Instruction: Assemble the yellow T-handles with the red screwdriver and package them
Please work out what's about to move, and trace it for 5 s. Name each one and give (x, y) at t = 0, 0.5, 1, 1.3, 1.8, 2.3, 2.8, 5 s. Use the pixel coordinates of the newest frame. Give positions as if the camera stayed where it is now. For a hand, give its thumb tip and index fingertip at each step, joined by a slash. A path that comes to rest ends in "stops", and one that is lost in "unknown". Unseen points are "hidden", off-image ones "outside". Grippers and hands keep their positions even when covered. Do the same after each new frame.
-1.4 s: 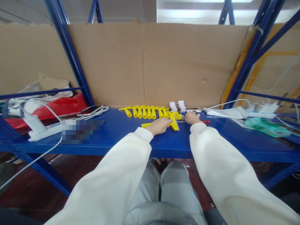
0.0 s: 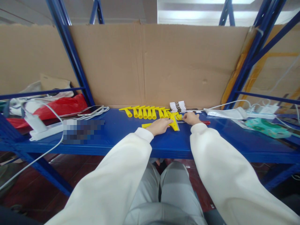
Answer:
yellow T-handle scraper: (166, 124) (166, 123) (167, 124) (167, 124) (167, 124) (166, 123) (164, 122) (159, 112)
left hand: (168, 125)/(172, 123) (168, 125)/(172, 124) (168, 125)/(172, 125) (168, 125)/(172, 124) (168, 125)/(171, 125) (167, 124)/(171, 122) (166, 122)/(169, 119) (166, 105)/(165, 107)
right hand: (184, 118)/(182, 119) (184, 119)/(183, 121) (172, 116)/(174, 117) (172, 117)/(172, 118) (172, 118)/(172, 119) (170, 116)/(170, 116) (166, 116)/(166, 117) (190, 118)/(188, 119)

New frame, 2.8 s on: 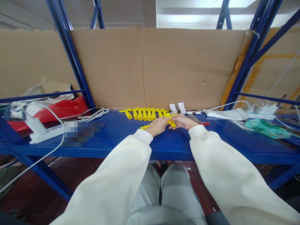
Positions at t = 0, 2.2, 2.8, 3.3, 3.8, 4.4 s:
yellow T-handle scraper: (164, 123) (159, 114) (166, 120) (163, 119) stops
left hand: (166, 123)/(169, 121) (166, 107)/(164, 108) (172, 119)/(171, 118) (170, 119)/(168, 118) stops
right hand: (166, 117)/(166, 119) (190, 120)/(188, 121) (189, 118)/(187, 119) (172, 116)/(173, 117) (172, 116)/(173, 118) (170, 115)/(170, 113)

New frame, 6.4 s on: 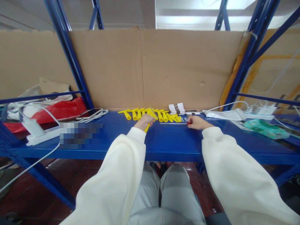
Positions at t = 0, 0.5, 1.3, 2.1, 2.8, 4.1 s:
right hand: (190, 125)/(189, 123) (186, 123)/(186, 122) (186, 123)/(186, 122) (186, 122)/(186, 122) (184, 121)/(185, 120) (183, 124)/(186, 124)

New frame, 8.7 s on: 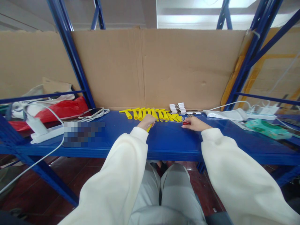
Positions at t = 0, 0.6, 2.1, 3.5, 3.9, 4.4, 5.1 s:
yellow T-handle scraper: (151, 121) (151, 120) (151, 120) (151, 120) (151, 121) (150, 121) (158, 123)
red screwdriver: (183, 122) (183, 123) (183, 123) (183, 123) (183, 123) (189, 124) (187, 124)
left hand: (156, 121)/(157, 120) (156, 121)/(157, 120) (156, 121)/(156, 119) (156, 122)/(157, 120) (156, 122)/(157, 120) (155, 120)/(156, 120) (164, 123)/(167, 117)
right hand: (181, 126)/(185, 126) (182, 126)/(183, 123) (182, 125)/(186, 125) (182, 125)/(186, 126) (183, 125)/(186, 126) (190, 126)/(190, 125) (188, 124)/(187, 124)

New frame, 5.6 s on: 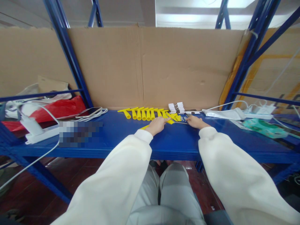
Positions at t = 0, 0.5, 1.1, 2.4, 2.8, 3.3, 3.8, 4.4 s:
red screwdriver: (188, 124) (188, 124) (195, 125) stops
right hand: (187, 121)/(184, 123) (185, 121)/(185, 123) (184, 123)/(186, 124) (173, 119)/(173, 120) (170, 121)/(170, 122) (169, 121)/(170, 124) (169, 122)/(169, 123) (168, 121)/(169, 116)

